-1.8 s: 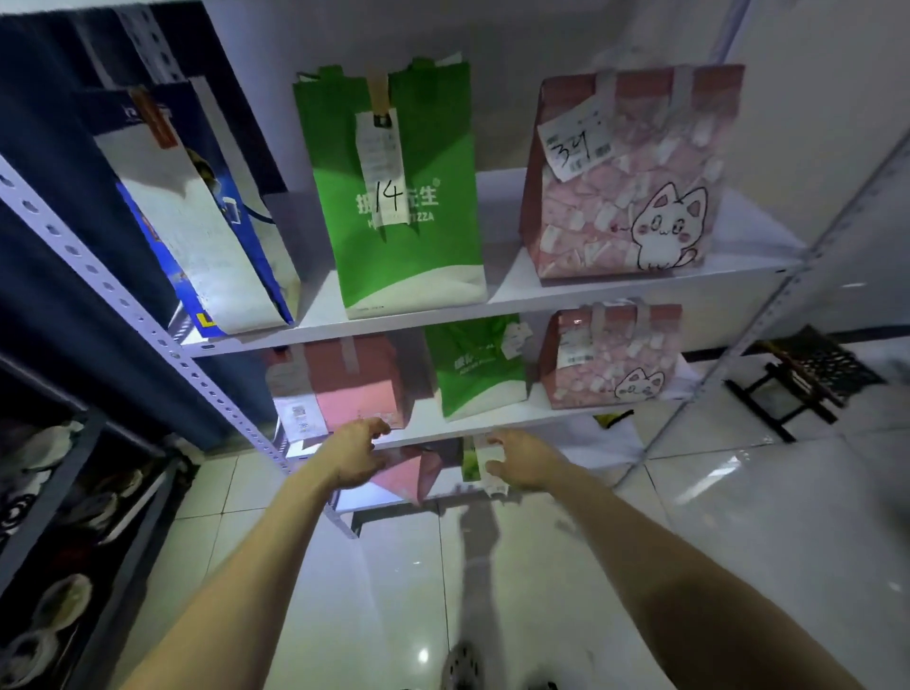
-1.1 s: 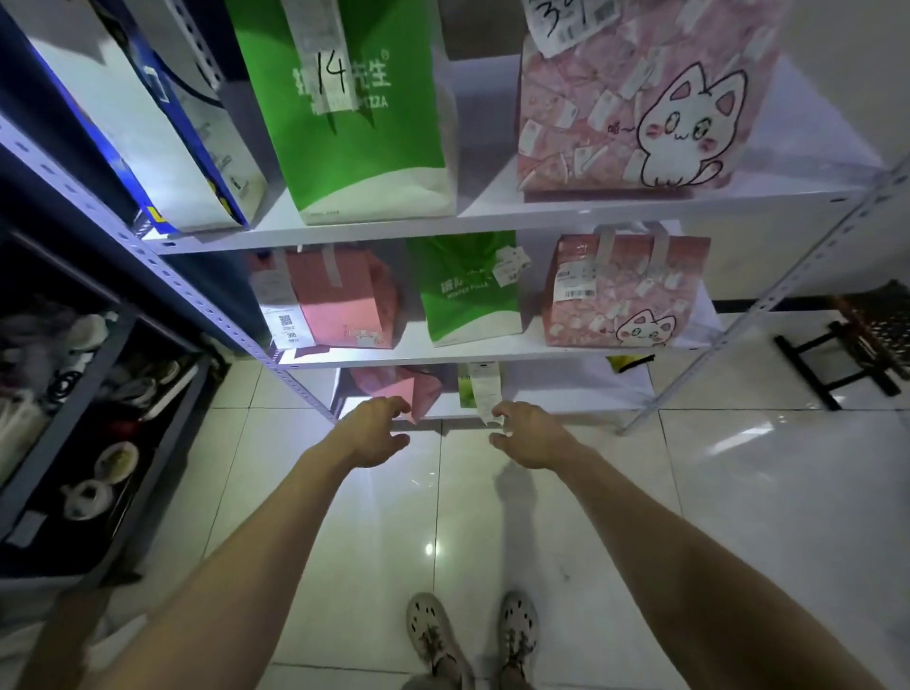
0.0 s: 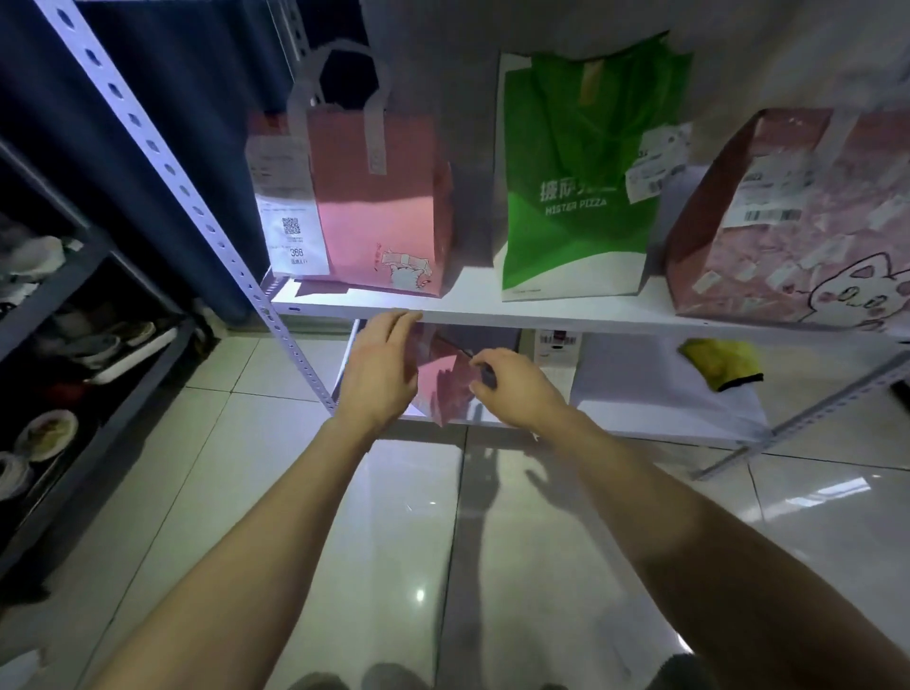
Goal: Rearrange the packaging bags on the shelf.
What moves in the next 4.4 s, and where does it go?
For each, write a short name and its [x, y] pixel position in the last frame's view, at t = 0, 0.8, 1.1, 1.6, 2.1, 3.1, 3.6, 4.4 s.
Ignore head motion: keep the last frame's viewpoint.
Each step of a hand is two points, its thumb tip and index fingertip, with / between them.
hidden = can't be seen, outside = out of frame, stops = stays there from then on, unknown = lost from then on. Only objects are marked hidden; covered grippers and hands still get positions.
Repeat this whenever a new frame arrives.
pink patterned cat bag with long receipt 046: [441, 378] [424, 373] [421, 384] [416, 402] [409, 414] [425, 397] stops
left hand: [406, 367]/[413, 316] [382, 332]/[400, 293] [373, 380]/[385, 341] [378, 402]/[388, 395] [364, 406]/[375, 396] [367, 399]/[366, 384] [378, 397]/[371, 361] [395, 339]/[405, 294]
right hand: [474, 382]/[473, 363] [454, 360]/[470, 347] [461, 371]/[458, 379] [447, 395]/[427, 402] [439, 370]/[471, 336] [474, 352]/[472, 352] [469, 383]/[463, 379] [477, 338]/[469, 294]

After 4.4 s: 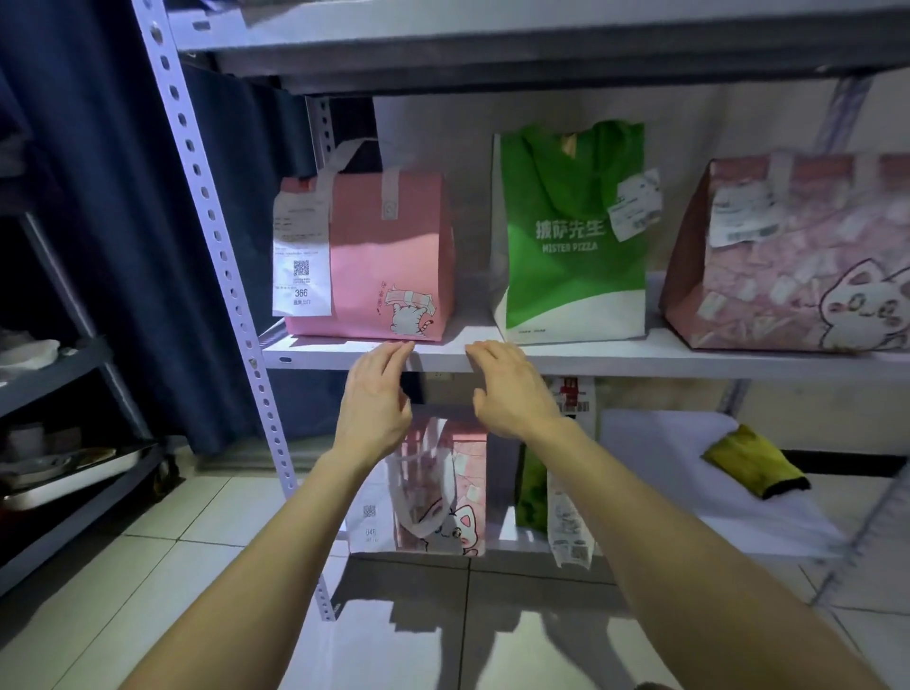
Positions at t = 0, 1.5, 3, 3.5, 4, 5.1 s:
green Mister Pizza bag: [572, 235] [677, 358] [663, 459] [666, 470] stops
narrow light green bag with long receipt: [555, 491] [555, 491] [555, 491] [621, 453] [641, 482] [593, 227]
left hand: [391, 395]/[404, 345] [608, 369]/[599, 343] [615, 514]/[608, 488] [539, 449]/[513, 422] [547, 464]/[543, 447] [538, 311]/[538, 264]
right hand: [481, 390]/[471, 344] [790, 435]/[765, 421] [715, 512]/[737, 502] [574, 458]/[587, 441] [598, 466]/[608, 470] [569, 315]/[600, 288]

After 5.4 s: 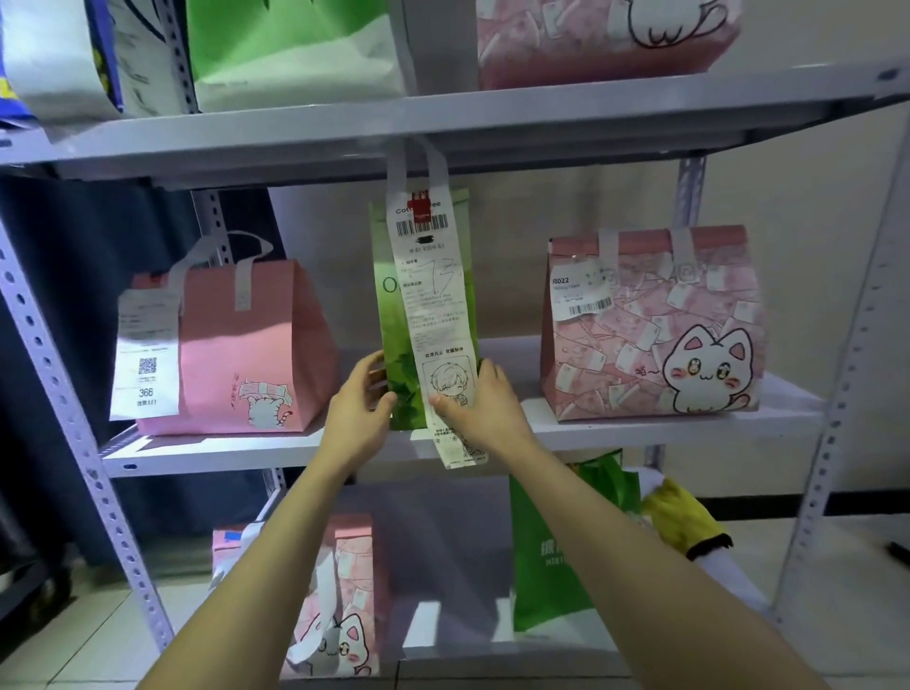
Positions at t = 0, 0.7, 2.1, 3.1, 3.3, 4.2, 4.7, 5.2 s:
pink patterned cat bag with long receipt 046: [334, 598] [334, 598] [334, 598] [301, 583] [271, 573] [255, 564] stops
green Mister Pizza bag: [562, 552] [562, 552] [562, 552] [562, 552] [562, 552] [562, 552] [588, 536] [620, 546]
narrow light green bag with long receipt: [427, 310] [434, 361] stops
pink patterned cat bag with short label: [651, 323] [642, 324] [592, 333] stops
left hand: [391, 395]/[390, 353] [574, 371]/[525, 321] [286, 524]/[302, 501] [239, 678]/[231, 621] [224, 670]/[213, 605] [486, 616]/[478, 566] [564, 634]/[549, 564] [566, 557]/[567, 531]
right hand: [434, 394]/[471, 371] [692, 339]/[775, 327] [368, 551]/[384, 528] [355, 631]/[373, 617] [329, 629]/[338, 610] [568, 575]/[580, 570] [629, 615]/[649, 586] [701, 512]/[704, 511]

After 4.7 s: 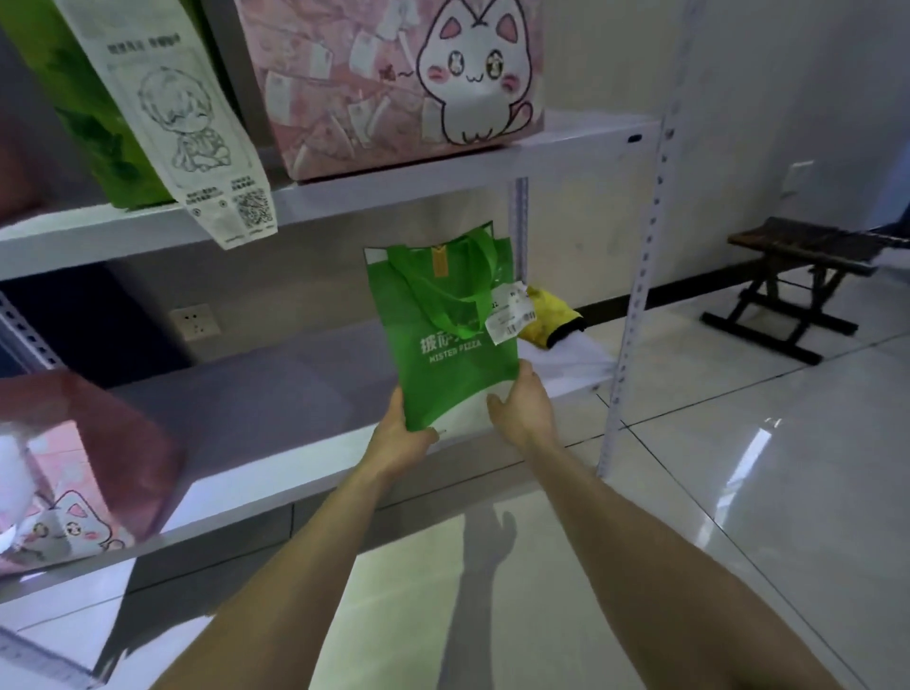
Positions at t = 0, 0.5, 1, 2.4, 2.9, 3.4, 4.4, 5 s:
pink patterned cat bag with long receipt 046: [71, 477] [71, 477] [71, 477] [71, 477] [71, 477] [50, 465] outside outside
green Mister Pizza bag: [448, 339] [491, 322] stops
pink patterned cat bag with short label: [398, 83] [398, 83] [401, 32] [277, 399] [277, 410] stops
left hand: [433, 434]/[412, 377] [404, 338]/[400, 306] [366, 123]/[252, 50] [231, 470]/[194, 454] [141, 494]/[122, 467] outside outside [258, 69]/outside
right hand: [494, 399]/[511, 370] [543, 251]/[546, 252] [479, 46]/[510, 52] [334, 446]/[360, 388] [219, 418]/[228, 387] [105, 494]/[116, 503] outside outside

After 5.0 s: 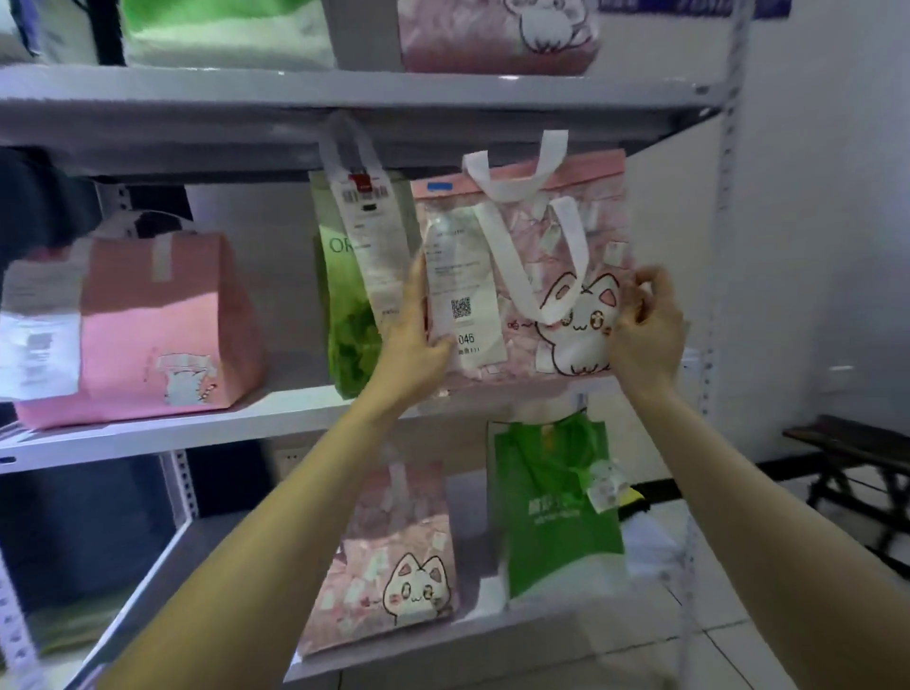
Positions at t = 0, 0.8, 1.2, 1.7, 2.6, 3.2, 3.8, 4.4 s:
pink patterned cat bag with long receipt 046: [523, 273] [530, 307] stops
green Mister Pizza bag: [557, 505] [557, 505] [557, 505] [557, 505] [557, 505] [557, 505] [500, 500] [378, 530]
pink patterned cat bag with short label: [391, 558] [391, 558] [376, 547] [222, 584] [183, 584] stops
left hand: [450, 337]/[430, 239] [383, 469]/[395, 436] [311, 628]/[268, 575] outside/[126, 614] outside/[125, 649] [431, 596]/[429, 565] [482, 605]/[457, 545] [335, 667]/[325, 582]
right hand: [635, 280]/[629, 292] [515, 428]/[521, 423] [411, 581]/[466, 532] [284, 636]/[300, 576] [283, 638]/[290, 576] [533, 541]/[542, 536] [533, 577]/[553, 529] [418, 629]/[438, 554]

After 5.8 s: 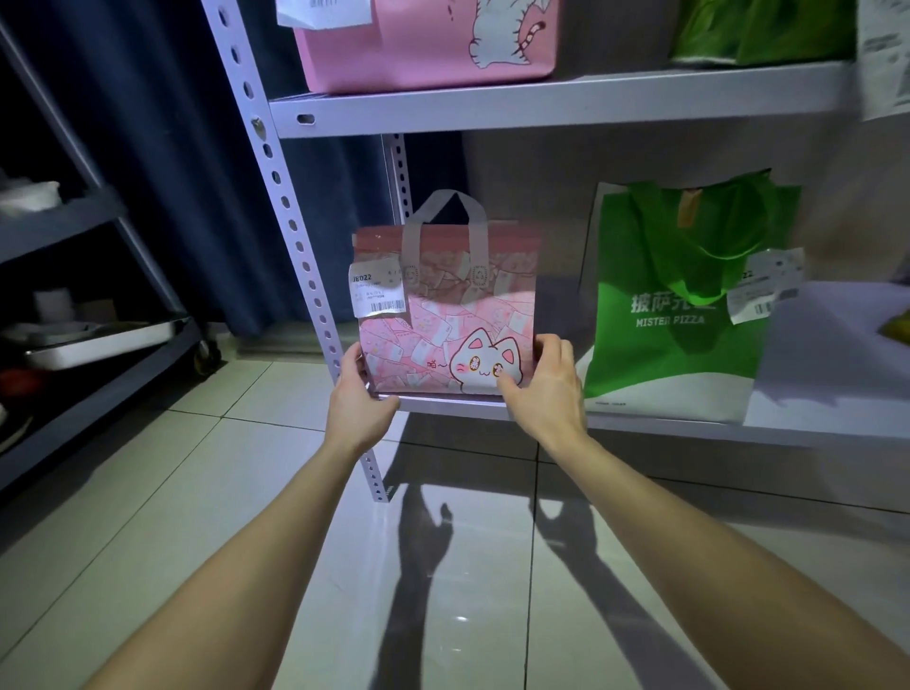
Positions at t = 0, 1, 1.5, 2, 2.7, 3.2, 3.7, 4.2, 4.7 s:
plain pink bag with receipt 366: [424, 43] [424, 43] outside outside [773, 125] outside outside outside outside
left hand: [395, 398]/[370, 344] [366, 226]/[353, 185] outside outside [641, 247]/[596, 217] outside/[898, 375] [820, 395]/[811, 361] [897, 89]/outside outside
right hand: [503, 372]/[533, 348] [519, 101]/[545, 82] outside outside outside outside outside outside outside

